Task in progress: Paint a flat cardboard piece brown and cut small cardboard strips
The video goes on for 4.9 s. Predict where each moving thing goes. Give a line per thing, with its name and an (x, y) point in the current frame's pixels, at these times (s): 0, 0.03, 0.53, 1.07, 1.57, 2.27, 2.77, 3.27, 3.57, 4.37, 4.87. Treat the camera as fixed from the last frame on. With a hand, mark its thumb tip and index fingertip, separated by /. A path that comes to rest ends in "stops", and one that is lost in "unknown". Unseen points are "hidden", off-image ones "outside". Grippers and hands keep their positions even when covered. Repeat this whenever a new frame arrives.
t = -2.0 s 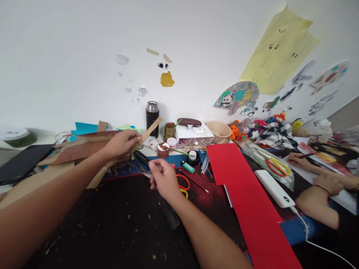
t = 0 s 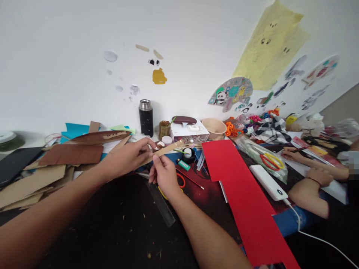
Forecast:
cardboard panel with a long narrow arm: (137, 159) (137, 159) (137, 162) (127, 169) (116, 158) (95, 152) (23, 181) (20, 184) (14, 182) (32, 184) (39, 178)
scissors with red and yellow handles: (177, 182) (177, 182) (177, 182) (177, 182) (177, 182) (177, 182) (177, 182) (160, 185) (161, 185) (152, 194) (101, 206)
left hand: (153, 153)/(154, 150) (152, 154)/(154, 150) (149, 163)/(151, 153) (128, 169)/(134, 162) (112, 168)/(123, 147) (118, 186)/(127, 169) (89, 169)/(102, 161) (79, 171)/(98, 163) (76, 172)/(96, 164) (83, 177)/(106, 167) (91, 173)/(108, 167)
right hand: (151, 153)/(152, 163) (151, 153)/(151, 164) (151, 154)/(152, 164) (157, 151)/(159, 166) (159, 150)/(160, 166) (154, 152)/(157, 172) (139, 163)/(135, 171) (164, 187)/(163, 177) (172, 187)/(166, 181) (153, 193)/(157, 183) (110, 189)/(114, 189)

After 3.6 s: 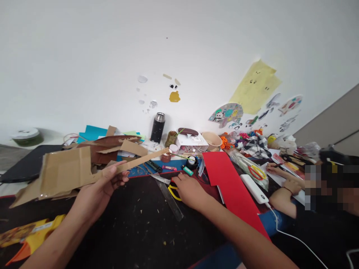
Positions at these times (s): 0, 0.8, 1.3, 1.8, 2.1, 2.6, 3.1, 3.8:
cardboard panel with a long narrow arm: (74, 172) (87, 174) (88, 170) (78, 170) (85, 172) (68, 173) (61, 172) (71, 171)
scissors with red and yellow handles: (171, 186) (171, 190) (148, 190) (162, 185) (160, 186) (159, 189) (156, 193) (158, 195)
left hand: (119, 167)/(124, 163) (126, 171)/(132, 166) (127, 170)/(132, 166) (118, 165)/(120, 160) (125, 167)/(124, 164) (111, 162)/(112, 159) (114, 165)/(115, 164) (119, 169)/(119, 167)
right hand: (178, 188)/(172, 183) (169, 190)/(170, 183) (144, 182)/(138, 185) (160, 174)/(139, 174) (155, 176)/(134, 178) (162, 178)/(132, 181) (145, 186)/(137, 188) (139, 189)/(138, 192)

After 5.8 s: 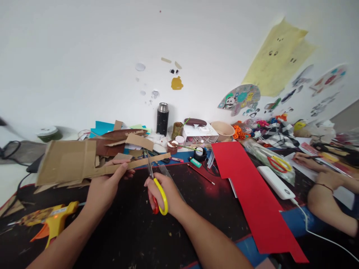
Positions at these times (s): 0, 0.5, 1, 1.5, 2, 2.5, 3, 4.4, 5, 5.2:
cardboard panel with a long narrow arm: (75, 162) (74, 159) (69, 159) (62, 166) (84, 160) (115, 160) (122, 166) hidden (71, 169) (71, 169)
scissors with red and yellow handles: (156, 188) (153, 187) (153, 189) (150, 190) (160, 184) (168, 179) (167, 180) (152, 193) stops
short cardboard strip: hidden hidden (150, 168) (150, 168) (150, 168) (150, 168) (151, 171) hidden (139, 165) (140, 165)
left hand: (131, 161)/(129, 162) (129, 162)/(128, 163) (126, 159)/(125, 161) (116, 156)/(119, 156) (130, 160)/(132, 163) (149, 174)/(149, 174) (150, 177)/(147, 180) unknown
right hand: (142, 180)/(145, 186) (140, 182)/(144, 186) (139, 183)/(143, 187) (141, 184)/(135, 183) (157, 169)/(147, 176) (168, 161)/(156, 168) (168, 161)/(157, 169) (136, 185)/(139, 191) stops

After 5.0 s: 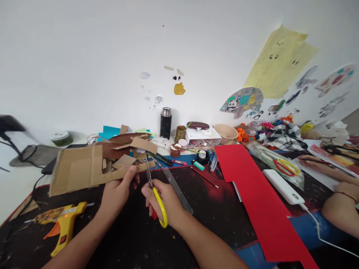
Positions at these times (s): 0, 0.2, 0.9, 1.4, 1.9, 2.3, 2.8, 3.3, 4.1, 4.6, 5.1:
right hand: (139, 187)/(142, 194) (139, 186)/(142, 193) (137, 188)/(142, 194) (138, 188)/(141, 194) (137, 189)/(142, 194) (136, 188)/(143, 194) (135, 186)/(144, 194) (136, 187)/(144, 194) (133, 193)/(139, 191) stops

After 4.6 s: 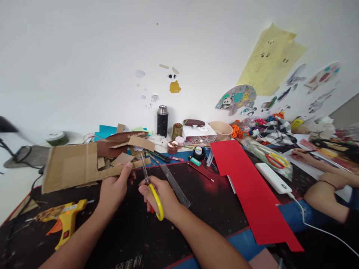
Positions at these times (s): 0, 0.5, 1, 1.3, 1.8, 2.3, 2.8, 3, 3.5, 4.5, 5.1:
cardboard panel with a long narrow arm: (76, 167) (77, 167) (77, 167) (78, 167) (78, 168) (80, 168) (84, 166) (76, 164) (101, 149) (102, 152) (102, 152)
scissors with red and yellow handles: (152, 191) (152, 191) (152, 191) (152, 191) (152, 191) (150, 190) (150, 191) (150, 191) (171, 163) (177, 163) (165, 174)
left hand: (132, 161)/(132, 177) (132, 161)/(132, 177) (133, 161)/(133, 178) (134, 161)/(133, 178) (133, 162)/(133, 178) (133, 162)/(133, 178) (134, 163)/(133, 178) (129, 161)/(129, 176) (132, 146)/(132, 162) (147, 155)/(148, 156) (137, 146)/(131, 147)
right hand: (133, 186)/(140, 190) (133, 186)/(140, 191) (133, 186)/(141, 191) (133, 186)/(140, 191) (132, 185)/(142, 191) (133, 183)/(144, 192) (136, 183)/(143, 192) (136, 182)/(143, 191) (162, 151)/(162, 160) (162, 159)/(162, 163) (147, 175)/(154, 176)

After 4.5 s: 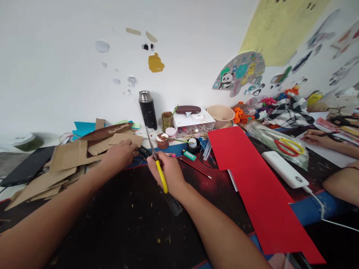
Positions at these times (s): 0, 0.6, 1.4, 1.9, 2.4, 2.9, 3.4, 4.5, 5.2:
scissors with red and yellow handles: (158, 166) (144, 180) (127, 207) (123, 211) stops
small cardboard square: hidden (100, 146) (120, 174) (114, 171) (127, 176) (130, 177) (130, 174) (132, 176) (116, 171)
left hand: (134, 152)/(136, 153) (107, 146)/(104, 147) (121, 175)/(121, 174) (116, 173)/(118, 173) (127, 179)/(128, 181) (130, 180)/(130, 182) (127, 178)/(126, 174) (121, 179)/(126, 172) (118, 173)/(116, 177)
right hand: (144, 158)/(146, 163) (127, 179)/(138, 179) (122, 207)/(126, 195) (119, 195)/(119, 193) (127, 176)/(133, 175) (131, 174)/(136, 178) (130, 171)/(138, 176) (131, 172)/(136, 177) (128, 186)/(131, 182)

